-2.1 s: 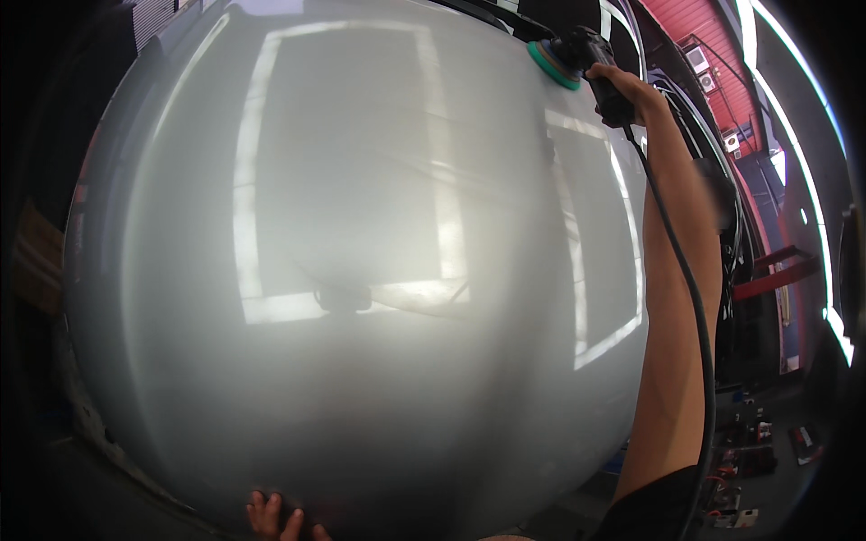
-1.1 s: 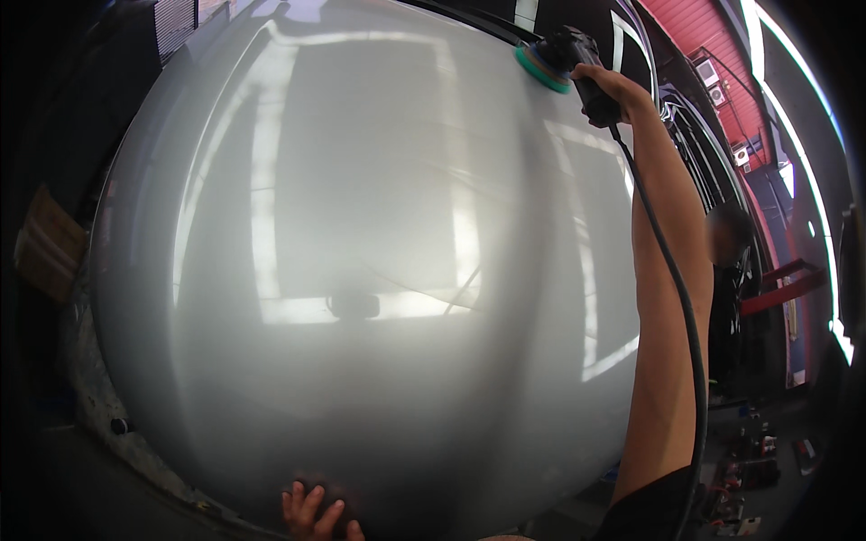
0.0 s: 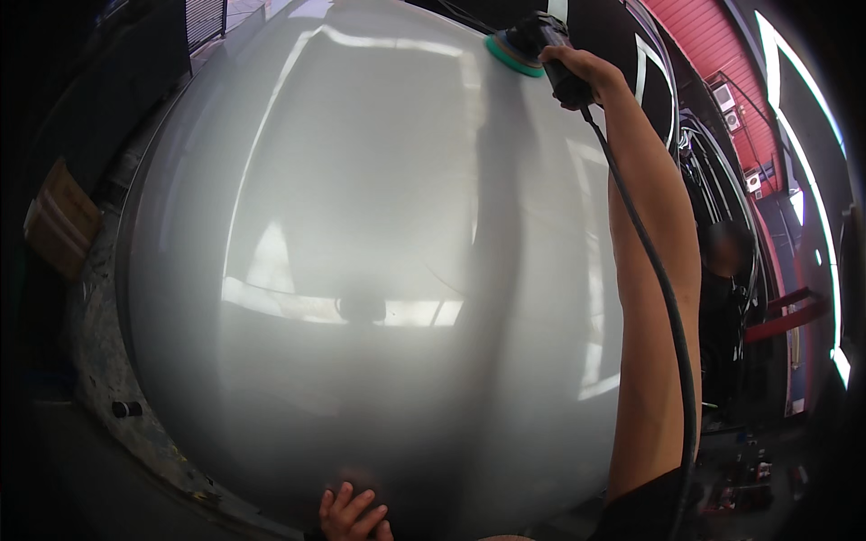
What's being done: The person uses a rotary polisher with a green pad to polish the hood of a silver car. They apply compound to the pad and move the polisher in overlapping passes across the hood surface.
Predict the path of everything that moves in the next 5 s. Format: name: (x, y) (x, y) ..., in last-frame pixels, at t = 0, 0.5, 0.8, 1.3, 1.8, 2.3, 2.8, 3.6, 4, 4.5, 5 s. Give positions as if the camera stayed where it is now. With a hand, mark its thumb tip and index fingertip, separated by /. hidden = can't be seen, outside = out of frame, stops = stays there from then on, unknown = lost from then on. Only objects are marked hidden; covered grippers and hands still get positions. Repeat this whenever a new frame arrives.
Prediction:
black corded polisher with green pad: (540, 50) (533, 48) (538, 51) (541, 54) (540, 53) (533, 51) (534, 50) (544, 60) (549, 66) (553, 67) (542, 60)
left hand: (387, 522)/(379, 506) (407, 539)/(399, 523) (391, 532)/(386, 518) (359, 522)/(352, 505) (370, 523)/(360, 505) (372, 523)/(363, 505) (308, 502)/(296, 479) (205, 449)/(196, 425) (179, 418)/(170, 395) (194, 430)/(184, 407) (258, 482)/(249, 463)
right hand: (533, 56)/(549, 67) (532, 56)/(549, 68) (537, 61)/(553, 70) (540, 63)/(556, 76) (537, 62)/(552, 72) (532, 61)/(549, 73) (532, 62)/(546, 71) (542, 68)/(556, 81) (550, 74)/(563, 88) (551, 72)/(566, 85) (537, 66)/(551, 78)

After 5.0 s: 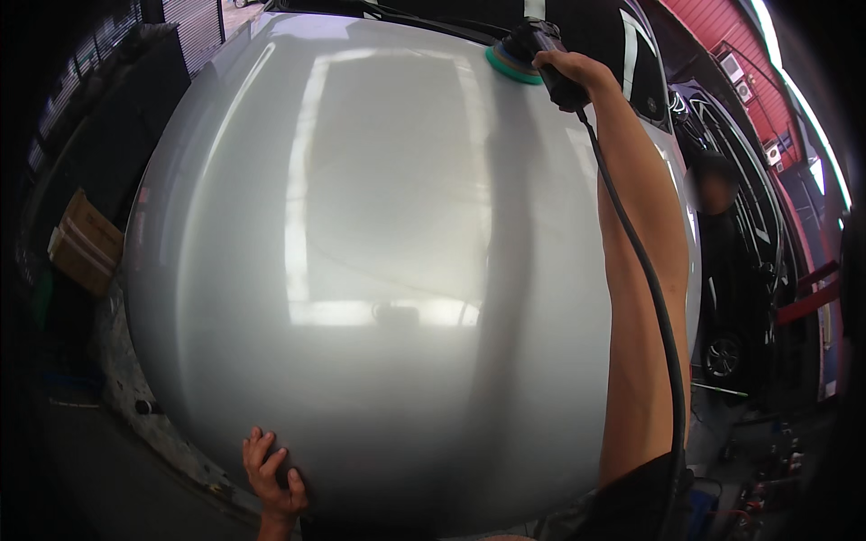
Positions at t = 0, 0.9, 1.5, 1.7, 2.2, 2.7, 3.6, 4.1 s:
black corded polisher with green pad: (537, 57) (541, 59) (558, 69) (564, 73) (559, 69) (550, 61) (536, 37) (526, 28)
left hand: (289, 470)/(281, 453) (270, 457)/(262, 440) (220, 415)/(215, 397) (209, 401)/(204, 382) (205, 375)/(201, 356) (215, 395)/(211, 375) (211, 466)/(199, 438) (227, 485)/(216, 456)
right hand: (532, 64)/(549, 74) (537, 66)/(554, 73) (555, 76)/(570, 89) (563, 81)/(579, 95) (560, 83)/(579, 95) (550, 73)/(570, 89) (531, 52)/(561, 73) (518, 40)/(551, 62)

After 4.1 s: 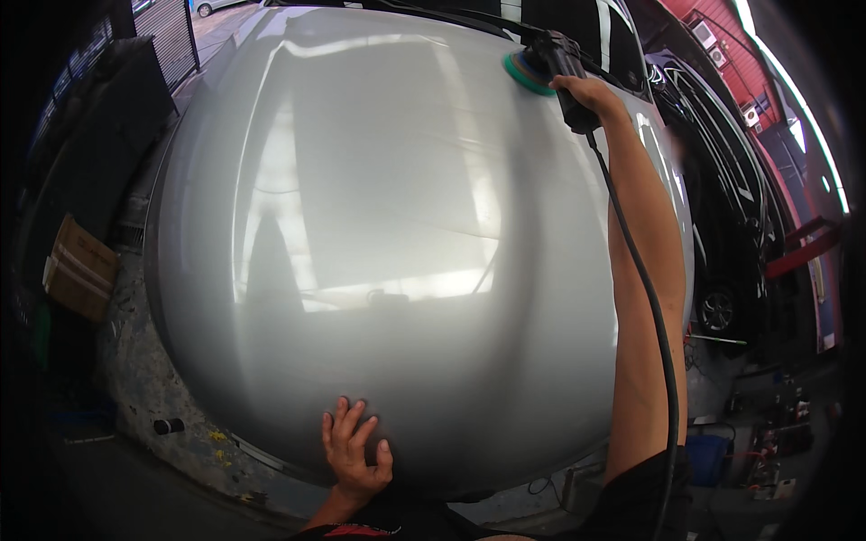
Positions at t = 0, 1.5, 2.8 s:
left hand: (380, 444)/(371, 420) (536, 32)/(555, 26) (531, 44)/(541, 41)

